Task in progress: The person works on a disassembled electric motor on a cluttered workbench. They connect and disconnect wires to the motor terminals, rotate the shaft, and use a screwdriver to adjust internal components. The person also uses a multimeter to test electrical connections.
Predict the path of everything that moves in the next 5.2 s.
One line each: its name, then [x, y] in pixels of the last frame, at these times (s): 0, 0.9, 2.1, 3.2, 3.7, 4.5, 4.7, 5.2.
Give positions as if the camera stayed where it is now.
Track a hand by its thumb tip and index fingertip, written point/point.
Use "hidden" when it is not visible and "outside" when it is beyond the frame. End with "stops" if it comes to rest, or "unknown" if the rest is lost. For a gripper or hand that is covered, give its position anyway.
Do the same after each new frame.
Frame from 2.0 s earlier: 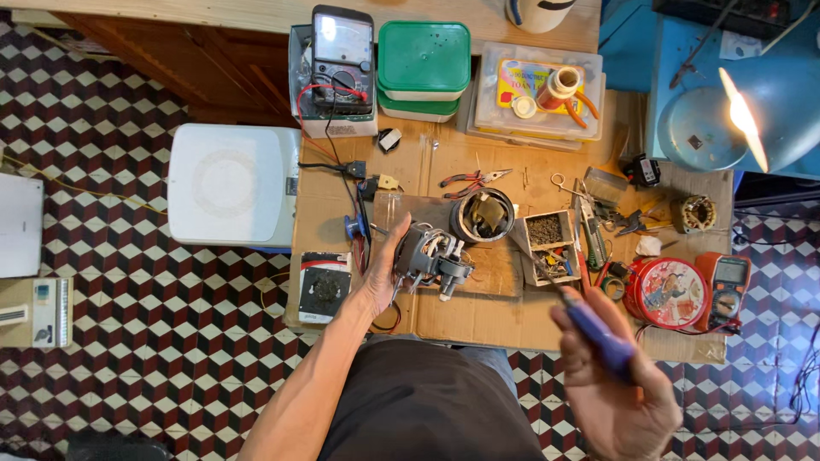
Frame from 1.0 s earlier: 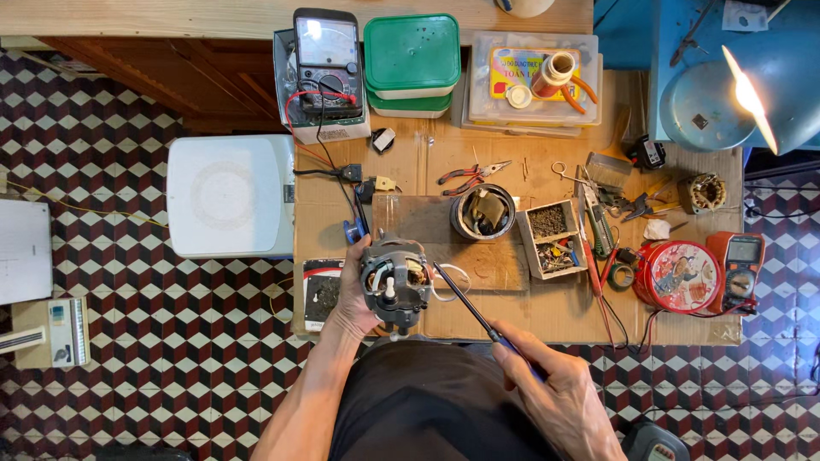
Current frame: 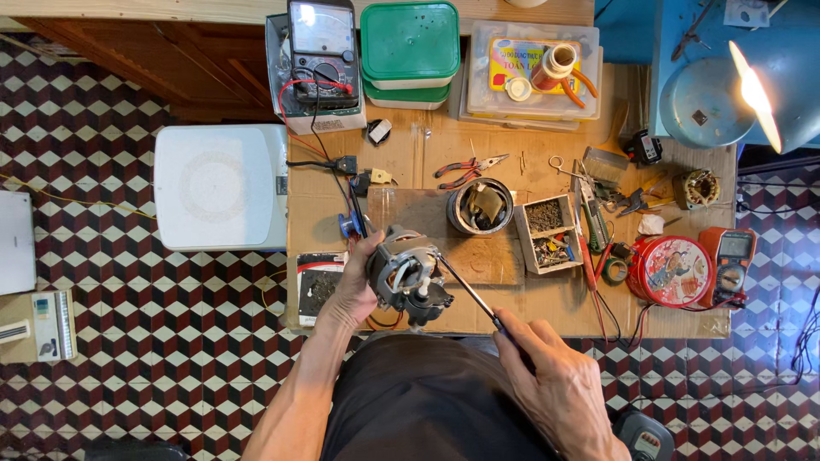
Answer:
grey electric fan motor: [407, 274] [454, 277] [464, 237] [469, 238] [472, 242] [472, 231] stops
purple-handled screwdriver: [497, 323] [534, 307] [541, 282] [549, 278] [554, 278] [565, 286] [557, 281] [562, 267]
left hand: [377, 232]/[414, 236] [436, 241]/[461, 241] [432, 209]/[456, 234] [438, 212]/[460, 232] [450, 209]/[456, 230] [442, 203]/[470, 220] [442, 202]/[472, 224] [435, 205]/[473, 226]
right hand: [501, 347]/[506, 312] [526, 308]/[534, 310] [523, 287]/[518, 272] [530, 281]/[524, 266] [545, 291]/[527, 265] [542, 285]/[549, 280] [535, 282]/[538, 276] [536, 272]/[540, 264]

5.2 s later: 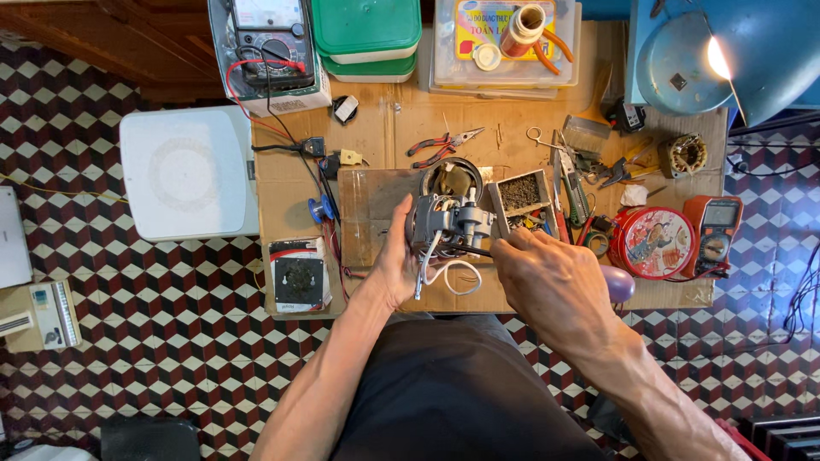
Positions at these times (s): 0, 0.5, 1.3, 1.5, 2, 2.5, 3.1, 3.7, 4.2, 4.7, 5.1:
grey electric fan motor: [443, 224] [444, 228] [454, 219] [457, 222] [462, 224] [458, 225] stops
left hand: [404, 196]/[446, 216] [408, 197]/[453, 216] [416, 194]/[443, 206] [425, 192]/[444, 205] [428, 194]/[444, 202] [424, 198]/[442, 206] stops
right hand: [505, 272]/[509, 263] [501, 269]/[502, 260] [512, 270]/[508, 255] [517, 265]/[514, 250] [520, 277]/[522, 283] [515, 275]/[516, 288] [510, 278]/[524, 273] [506, 268]/[515, 277] stops

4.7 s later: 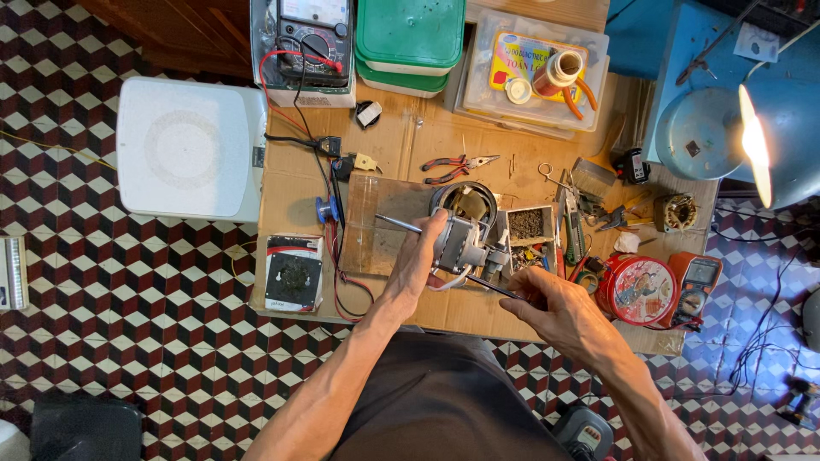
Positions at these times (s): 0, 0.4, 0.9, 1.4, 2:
grey electric fan motor: [461, 246] [462, 247] [459, 248] [456, 250] [423, 281]
purple-handled screwdriver: [525, 302] [526, 302] [523, 303] [517, 304] [483, 342]
left hand: [436, 216]/[444, 225] [437, 216]/[446, 225] [436, 218]/[443, 226] [432, 218]/[441, 221] [406, 261]/[413, 241]
right hand: [505, 304]/[514, 294] [502, 306]/[513, 300] [500, 308]/[512, 299] [500, 305]/[506, 295] [466, 342]/[474, 338]

